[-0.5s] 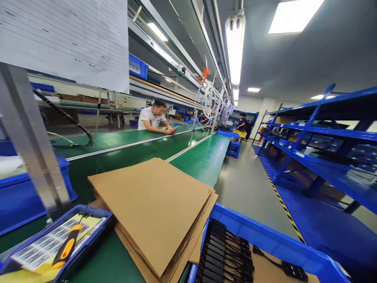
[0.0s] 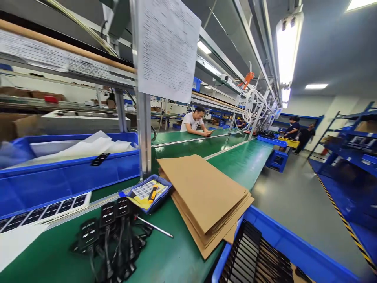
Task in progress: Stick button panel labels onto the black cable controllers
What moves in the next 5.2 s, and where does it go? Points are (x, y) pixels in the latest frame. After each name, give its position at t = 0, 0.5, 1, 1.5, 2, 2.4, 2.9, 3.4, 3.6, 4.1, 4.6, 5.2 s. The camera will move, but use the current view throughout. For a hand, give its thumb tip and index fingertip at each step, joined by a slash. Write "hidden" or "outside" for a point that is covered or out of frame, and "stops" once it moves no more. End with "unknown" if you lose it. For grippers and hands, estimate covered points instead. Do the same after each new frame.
white label backing sheet: (15, 244) (15, 244) (15, 244) (15, 244) (15, 244) (15, 244) (15, 244) (15, 244) (15, 244) (15, 244) (15, 244) outside

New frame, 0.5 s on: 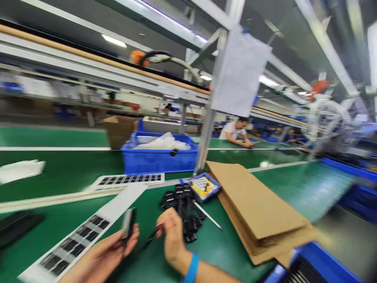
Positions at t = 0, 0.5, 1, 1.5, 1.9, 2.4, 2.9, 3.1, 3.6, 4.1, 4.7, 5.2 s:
black cable controller: (128, 224) (121, 249) (130, 252) (130, 252) (132, 252) (133, 251) (133, 253) (133, 250) (128, 249) (146, 211) hidden hidden
white label backing sheet: (94, 228) (94, 228) (94, 228) (94, 228) (94, 228) (94, 228) (94, 228) (94, 228) (94, 228) (94, 228) (116, 224) (118, 224)
black button panel label: (151, 237) (140, 232) (131, 248) (132, 249) (132, 250) (134, 250) (133, 252) (133, 249) (128, 247) (146, 210) hidden hidden
black button panel label: (100, 222) (100, 222) (100, 222) (100, 222) (100, 222) (100, 222) (100, 222) (100, 222) (100, 222) (100, 222) (100, 222) (97, 231)
left hand: (129, 237)/(134, 231) (128, 255)/(132, 245) (132, 273)/(138, 245) (132, 270)/(140, 243) (133, 269)/(141, 242) (135, 267)/(141, 243) (127, 240)/(141, 241) (127, 243)/(136, 243) (128, 242)/(135, 239) (124, 246)/(132, 225) (105, 268)/(118, 234) (109, 258)/(117, 236)
right hand: (166, 216)/(161, 226) (149, 216)/(150, 222) (134, 233)/(142, 233) (133, 236)/(141, 235) (132, 235)/(141, 235) (135, 235)/(143, 236) (132, 246)/(137, 227) (119, 275)/(140, 221) (131, 245)/(133, 227) (146, 222)/(146, 202) (115, 213)/(109, 212) (115, 217)/(112, 220)

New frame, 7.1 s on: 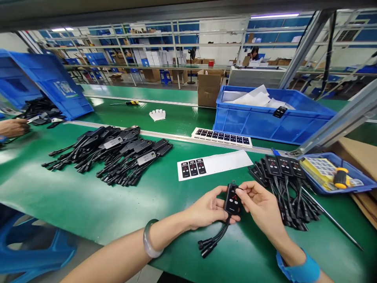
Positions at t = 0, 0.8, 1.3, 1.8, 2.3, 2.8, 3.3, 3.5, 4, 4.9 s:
black cable controller: (232, 200) (233, 200) (232, 200) (232, 199) (228, 195) (228, 187) (290, 163) (267, 161) hidden hidden
black cable controller: (146, 158) (146, 158) (146, 158) (146, 158) (146, 158) (146, 158) (146, 158) (146, 158) (146, 158) (190, 161)
black button panel label: (234, 200) (236, 198) (236, 198) (232, 198) (230, 194) (233, 193) (293, 165) hidden hidden hidden
black button panel label: (201, 166) (201, 166) (201, 166) (201, 166) (201, 166) (201, 166) (201, 166) (201, 166) (196, 168) (230, 182)
left hand: (237, 218)/(235, 193) (238, 214)/(235, 193) (238, 215)/(236, 194) (232, 197)/(233, 194) (229, 191)/(230, 190) (225, 188)/(228, 179) (208, 192)/(213, 184) (200, 186)/(204, 175) (195, 181)/(197, 173) (197, 167)/(189, 161)
right hand: (237, 189)/(239, 191) (236, 189)/(238, 190) (236, 189)/(239, 191) (232, 190)/(231, 184) (229, 196)/(228, 176) (230, 193)/(229, 173) (293, 166)/(293, 165) (263, 160)/(261, 153) (202, 161)/(202, 163) (243, 181)/(241, 182)

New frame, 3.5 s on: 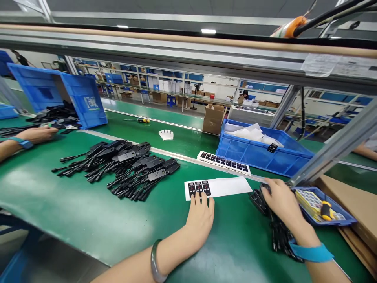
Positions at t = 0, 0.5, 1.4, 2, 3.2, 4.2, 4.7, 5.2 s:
black cable controller: (157, 175) (157, 175) (200, 182) (232, 218) (235, 223) (228, 218) (226, 217) (254, 190)
black button panel label: (206, 188) (206, 189) (236, 203) (244, 215) (237, 221) (229, 216) (227, 214) (254, 189)
left hand: (206, 207)/(209, 197) (201, 202)/(202, 194) (208, 187)/(200, 181) (238, 231)/(235, 212) (243, 234)/(238, 218) (229, 215)/(231, 212) (231, 214)/(229, 213) (230, 216)/(234, 208)
right hand: (262, 187)/(260, 181) (209, 183)/(208, 185) (248, 204)/(246, 205) (250, 205)/(250, 207) (239, 210)/(241, 212) (222, 227)/(222, 208) (230, 215)/(225, 202) (253, 198)/(254, 185)

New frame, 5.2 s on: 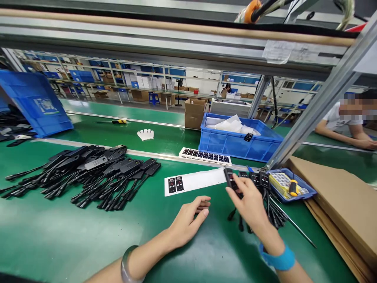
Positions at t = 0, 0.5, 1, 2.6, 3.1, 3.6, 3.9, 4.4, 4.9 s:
black cable controller: hidden hidden hidden hidden (201, 203) (209, 212) (213, 217) stops
black button panel label: (180, 183) (180, 183) (178, 182) hidden (227, 170) (222, 210) (213, 208) (215, 214) (215, 215)
left hand: (207, 209)/(212, 201) (190, 210)/(196, 202) (171, 196)/(176, 190) unknown
right hand: (230, 188)/(231, 175) (209, 183)/(204, 178) (180, 182)/(178, 180) (288, 175)/(266, 167) (244, 185)/(236, 177) (227, 197)/(228, 203) (221, 199)/(223, 204) (219, 203)/(221, 208) (217, 205)/(220, 209)

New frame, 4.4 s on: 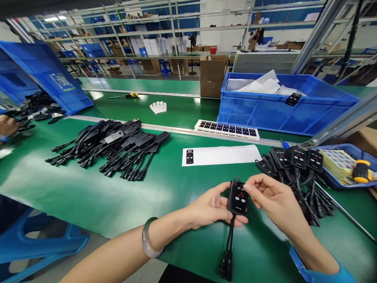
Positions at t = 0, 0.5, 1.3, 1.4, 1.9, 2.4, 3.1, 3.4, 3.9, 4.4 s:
black cable controller: (237, 198) (237, 198) (236, 199) (236, 200) (229, 191) (226, 182) (265, 169) (256, 171) (243, 175) (243, 175)
white label backing sheet: (221, 155) (221, 155) (221, 155) (221, 155) (221, 155) (221, 155) (221, 155) (214, 158) (212, 160) (210, 160)
black button panel label: (239, 197) (239, 198) (239, 200) (238, 200) (230, 191) (227, 182) hidden hidden hidden hidden
left hand: (244, 219)/(243, 188) (244, 217)/(243, 190) (245, 219)/(243, 191) (245, 219)/(242, 191) (228, 184)/(234, 184) (229, 181)/(232, 177) (223, 184)/(218, 165) (226, 187)/(219, 164) (225, 185)/(224, 165) (206, 162)/(207, 147)
right hand: (245, 185)/(247, 189) (242, 187)/(245, 191) (240, 186)/(244, 187) (240, 185)/(245, 174) (223, 207)/(229, 171) (227, 192)/(231, 167) (268, 152)/(277, 146) (203, 151)/(200, 147) (191, 157)/(191, 149) (206, 148)/(203, 149)

